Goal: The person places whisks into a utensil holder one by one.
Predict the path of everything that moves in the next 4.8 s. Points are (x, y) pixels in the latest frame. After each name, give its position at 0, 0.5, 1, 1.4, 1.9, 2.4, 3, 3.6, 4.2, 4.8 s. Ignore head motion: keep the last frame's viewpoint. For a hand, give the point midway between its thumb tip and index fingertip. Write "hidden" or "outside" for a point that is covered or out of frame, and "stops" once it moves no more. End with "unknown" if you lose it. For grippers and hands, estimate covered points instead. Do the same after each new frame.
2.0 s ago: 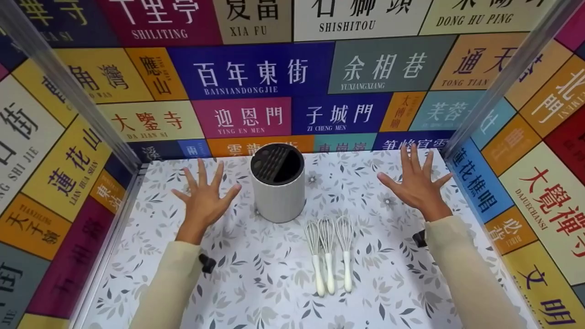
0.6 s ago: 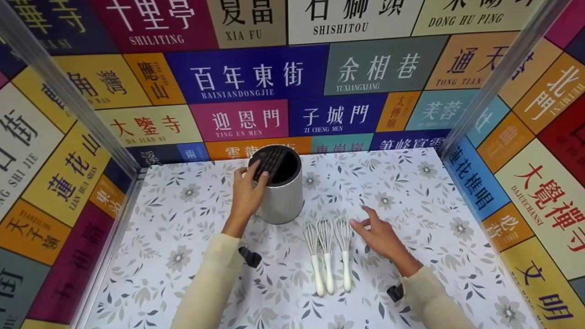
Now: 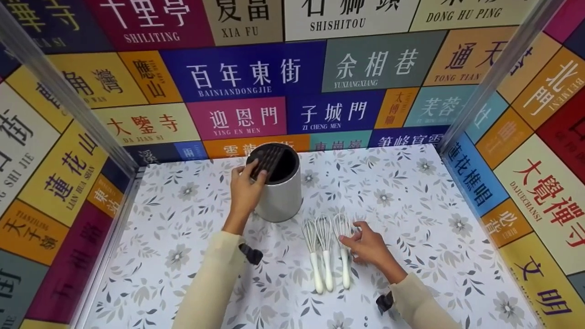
white-handled wire whisk: (345, 250) (345, 251) (344, 249) (344, 242) (339, 219) (332, 190) (311, 158) (290, 136) (276, 159) (273, 168)
right hand: (351, 225) (349, 238) (349, 238) (349, 229) (344, 206) (337, 180) (317, 149) (299, 128) (283, 150) (278, 157)

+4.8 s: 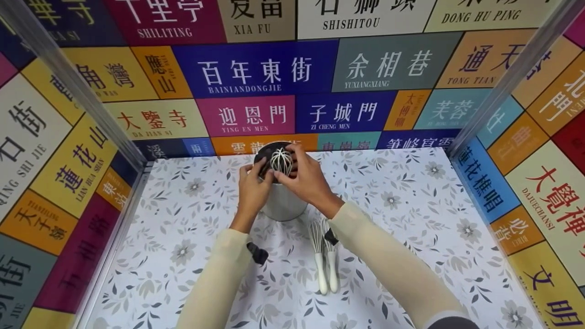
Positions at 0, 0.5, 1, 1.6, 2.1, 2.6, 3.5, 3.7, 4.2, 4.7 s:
white-handled wire whisk: (331, 254) (331, 254) (331, 254) (331, 254) (331, 254) (331, 253) (332, 239) (330, 228) (322, 194) (307, 160)
right hand: (286, 156) (291, 156) (327, 153) (344, 196) (340, 226) (335, 236) (338, 220) (337, 209) (332, 177) (318, 147)

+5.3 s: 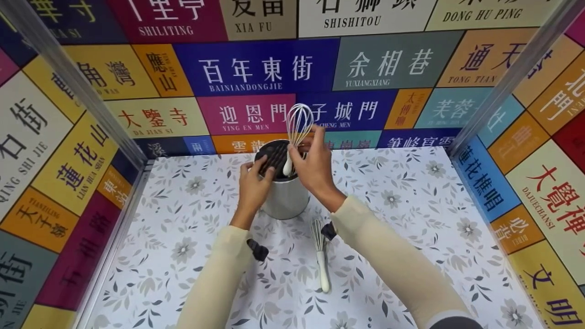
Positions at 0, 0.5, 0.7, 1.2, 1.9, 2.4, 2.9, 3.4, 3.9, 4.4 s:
white-handled wire whisk: (293, 143) (288, 156) (288, 157) (287, 159) (287, 160) (285, 164) stops
white-handled wire whisk: (321, 254) (321, 254) (321, 254) (321, 254) (321, 254) (321, 254) (321, 254) (321, 254) (323, 254) (326, 242)
right hand: (304, 132) (295, 145) (294, 149) (293, 150) (293, 150) (300, 152) (326, 187) (325, 228) (327, 241) (332, 228)

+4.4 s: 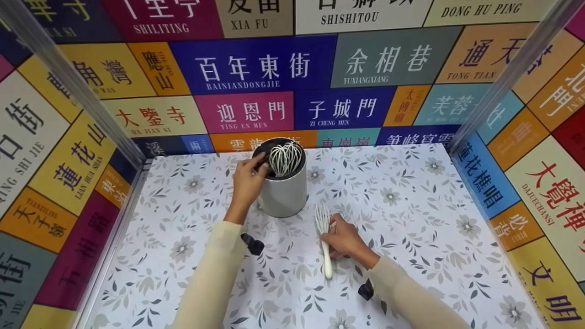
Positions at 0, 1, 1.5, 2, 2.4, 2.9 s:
white-handled wire whisk: (324, 240) (328, 159) (324, 125) (308, 130) (301, 142) (296, 146)
right hand: (330, 226) (337, 148) (333, 115) (318, 120) (307, 132) (306, 136)

